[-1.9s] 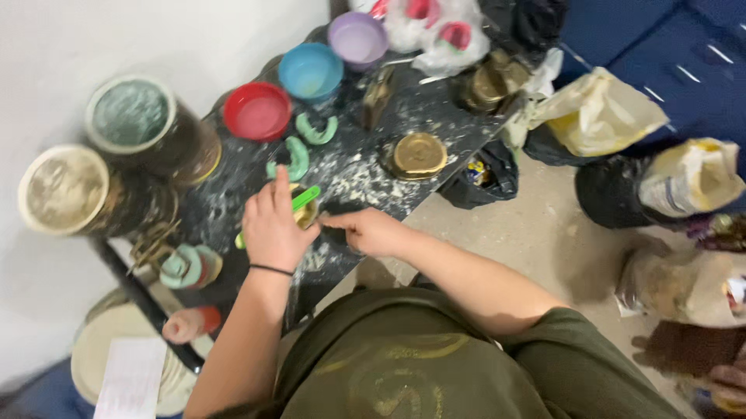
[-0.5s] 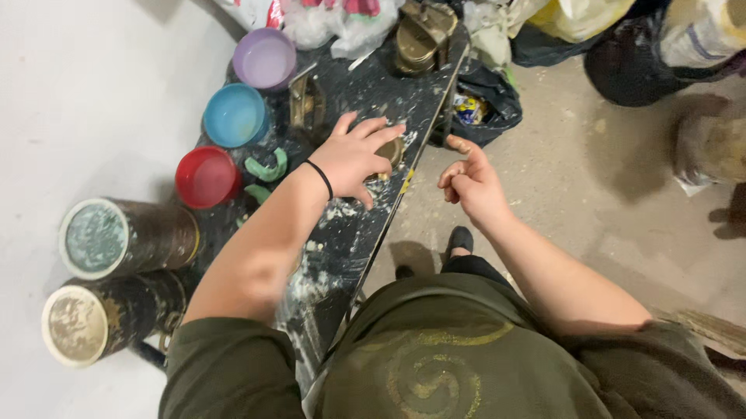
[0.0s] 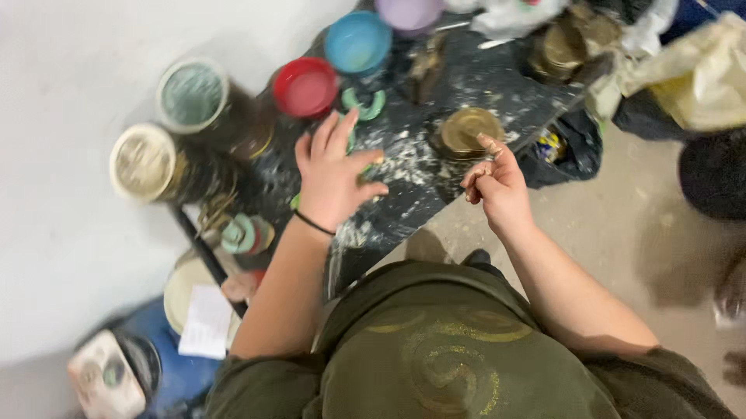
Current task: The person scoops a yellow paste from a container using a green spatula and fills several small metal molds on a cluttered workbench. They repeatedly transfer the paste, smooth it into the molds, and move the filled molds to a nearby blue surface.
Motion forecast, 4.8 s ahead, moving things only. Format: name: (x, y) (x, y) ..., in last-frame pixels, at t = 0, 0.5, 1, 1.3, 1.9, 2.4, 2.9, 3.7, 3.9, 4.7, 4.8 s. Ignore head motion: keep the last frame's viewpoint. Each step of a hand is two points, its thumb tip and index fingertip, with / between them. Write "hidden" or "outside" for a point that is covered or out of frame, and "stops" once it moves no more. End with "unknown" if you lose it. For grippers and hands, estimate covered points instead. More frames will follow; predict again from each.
closed brass mold flask: (471, 133) (471, 133) (471, 133) (471, 133) (471, 133) (468, 137) (467, 137) (450, 138) (469, 134) stops
green spatula: (298, 200) (319, 189) (329, 183) (335, 182) (323, 182) (323, 182) (323, 182) (323, 182) (323, 182) (341, 177) (345, 175)
cup of yellow paste: hidden (333, 187) (336, 187) (340, 186) (331, 181) (331, 181) (331, 181) (331, 181) (331, 181) (347, 186) (349, 184)
left hand: (388, 188)/(377, 155) (347, 211)/(344, 202) (367, 217)/(323, 153) (366, 208)/(324, 148) (408, 167)/(368, 114) (450, 95)/(421, 86) (454, 132)/(426, 117) (331, 157)/(302, 136) (356, 221)/(319, 143) (359, 200)/(326, 143) (361, 204)/(328, 144)
right hand: (480, 177)/(480, 136) (418, 187)/(401, 150) (383, 212)/(353, 184) (395, 205)/(365, 191) (471, 163)/(487, 93) (477, 129)/(491, 112) (477, 134)/(488, 117) (464, 149)/(455, 162) (405, 190)/(366, 187) (393, 222)/(361, 199) (407, 217)/(370, 201)

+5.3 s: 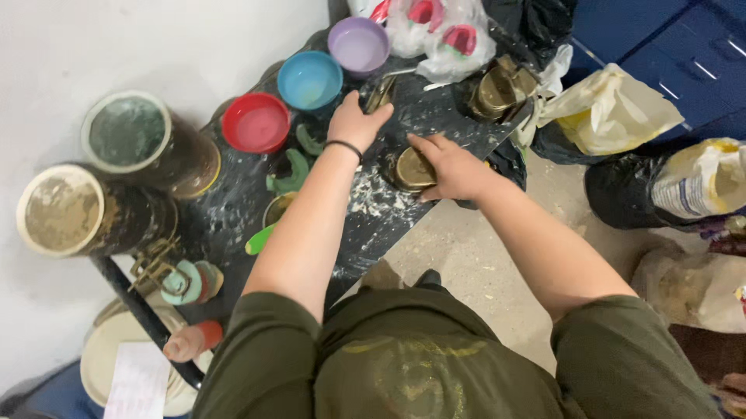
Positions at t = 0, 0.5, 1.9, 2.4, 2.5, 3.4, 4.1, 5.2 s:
brass screw clamp: (379, 94) (394, 116) (418, 159) (419, 161) (419, 160) (417, 162) (417, 162) (417, 174)
left hand: (390, 103)/(356, 91) (404, 147)/(395, 119) (418, 196)/(420, 129) (418, 196)/(421, 130) (418, 197)/(421, 130) (419, 200)/(423, 131) (417, 196)/(423, 131) (422, 193)/(421, 148)
right hand: (425, 203)/(410, 136) (421, 192)/(434, 123) (415, 200)/(441, 118) (426, 196)/(436, 154) (436, 204)/(442, 164) (422, 244)/(405, 223) (315, 232)/(327, 238) (392, 144)/(401, 133)

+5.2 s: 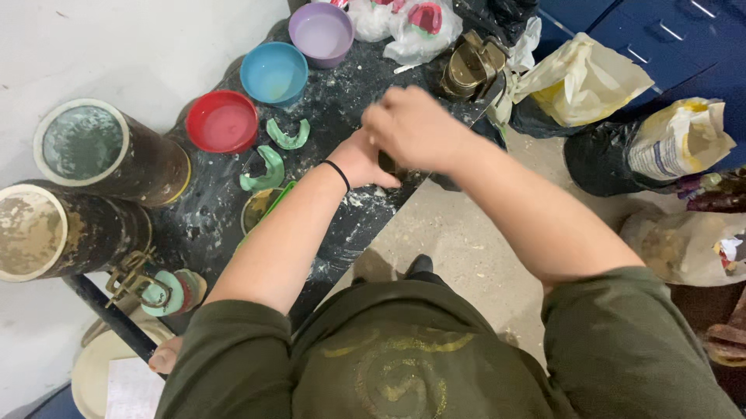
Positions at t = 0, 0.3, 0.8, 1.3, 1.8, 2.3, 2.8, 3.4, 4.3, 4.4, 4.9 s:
closed brass mold flask: (395, 164) (390, 159) (396, 160) (396, 161) (398, 168) (397, 158) (392, 158) (401, 161) (409, 154) (410, 153) (400, 161)
brass screw clamp: (395, 164) (392, 161) (394, 157) (395, 158) (396, 168) (394, 156) (397, 151) (401, 142) (407, 142) (407, 141) (398, 156)
left hand: (403, 183)/(397, 137) (399, 189)/(399, 125) (401, 188)/(396, 121) (403, 186)/(395, 122) (405, 190)/(392, 163) (400, 187)/(393, 122) (405, 190)/(380, 118) (401, 152)/(381, 139) (407, 154)/(395, 124) (408, 152)/(400, 122) (401, 157)/(391, 139)
right hand: (365, 135)/(373, 124) (389, 158)/(399, 157) (391, 129)/(388, 112) (382, 143)/(379, 127) (380, 167)/(371, 148) (401, 146)/(395, 120) (396, 140)/(406, 124) (397, 146)/(401, 115) (423, 126)/(421, 141) (417, 129)/(419, 141) (432, 144)/(418, 163)

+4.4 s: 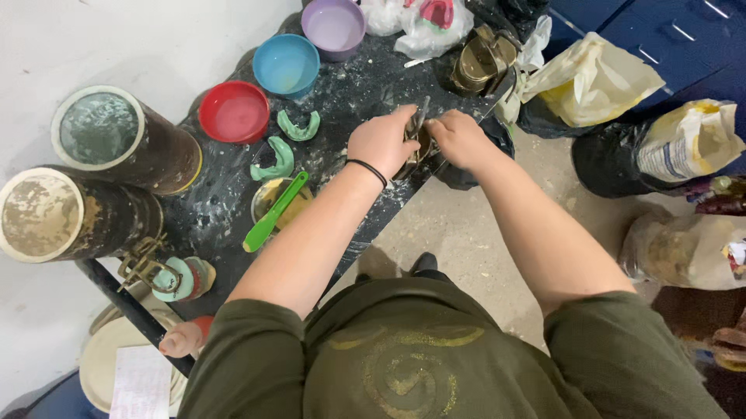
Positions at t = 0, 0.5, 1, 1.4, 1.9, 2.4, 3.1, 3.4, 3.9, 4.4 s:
closed brass mold flask: (418, 144) (409, 151) (396, 148) (396, 148) (396, 148) (395, 147) (415, 60) (418, 59) (422, 54) (422, 54)
brass screw clamp: (416, 133) (407, 147) (401, 144) (401, 144) (401, 144) (403, 148) (409, 59) (417, 60) (431, 58) (431, 58)
green spatula: (275, 212) (275, 212) (289, 196) (288, 198) (289, 195) (281, 213) (281, 213) (281, 213) (281, 213) hidden
left hand: (417, 143)/(410, 112) (410, 147)/(400, 129) (316, 249)/(270, 168) (308, 229)/(265, 174) (309, 225)/(269, 173) (345, 255)/(310, 216) (350, 248)/(324, 211) (352, 246)/(322, 208) (387, 237)/(367, 198) (597, 157)/(584, 126)
right hand: (426, 121)/(428, 134) (442, 134)/(427, 153) (330, 235)/(301, 216) (349, 225)/(319, 217) (355, 234)/(319, 220) (402, 142)/(385, 119) (416, 45)/(415, 21) (424, 47)/(419, 18) (457, 56)/(448, 18) (695, 106)/(692, 81)

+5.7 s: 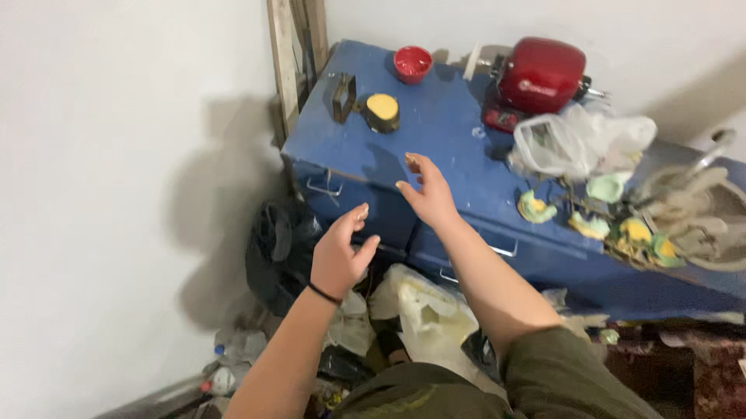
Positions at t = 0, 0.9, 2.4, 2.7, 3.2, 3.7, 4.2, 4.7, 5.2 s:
brass screw clamp: (344, 97) (344, 89) (342, 108) (334, 114) (351, 110) (334, 136) (297, 257) outside outside
metal mold filled with yellow paste: (381, 112) (392, 130) (400, 155) (400, 155) (400, 155) (394, 156) (396, 244) outside outside
flat metal mold lid: hidden (377, 113) (378, 123) (380, 128) (381, 120) (356, 142) (283, 238) outside outside
left hand: (377, 237)/(365, 206) (361, 93)/(337, 94) (348, 102)/(348, 106) (350, 111)/(343, 113) (371, 119)/(360, 118) (346, 128)/(317, 136) (302, 267)/(276, 285) outside outside
right hand: (399, 184)/(407, 157) (393, 155)/(404, 107) (368, 111)/(369, 106) (383, 142)/(379, 106) (386, 122)/(387, 109) (394, 179)/(399, 136) (397, 272)/(400, 217) outside outside

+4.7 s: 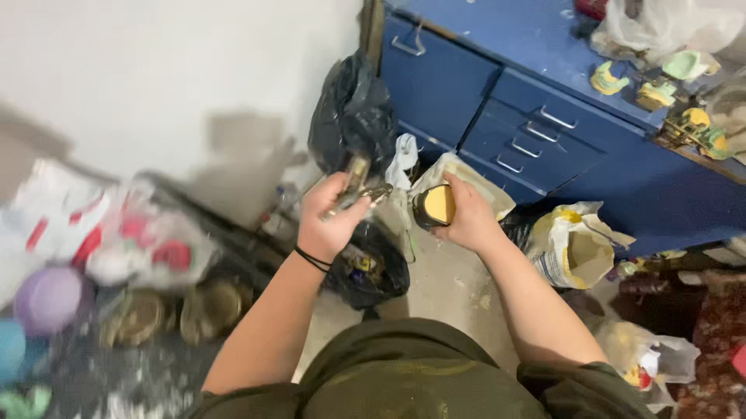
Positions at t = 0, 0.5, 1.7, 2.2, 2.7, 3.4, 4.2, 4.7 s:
brass screw clamp: (354, 186) outside (48, 397) (109, 326) (86, 350) (90, 359) stops
metal mold filled with yellow paste: (436, 205) (351, 354) outside stops
flat metal mold lid: (373, 194) outside (79, 416) (190, 349) (161, 365) (165, 359) stops
left hand: (364, 200)/(360, 191) outside outside/(46, 408) (92, 360)/(93, 330) (74, 393)/(78, 361) outside outside outside
right hand: (435, 236)/(447, 174) (355, 391)/(345, 316) outside (184, 359)/(194, 355) (149, 372)/(163, 359) (106, 410)/(101, 408) outside outside

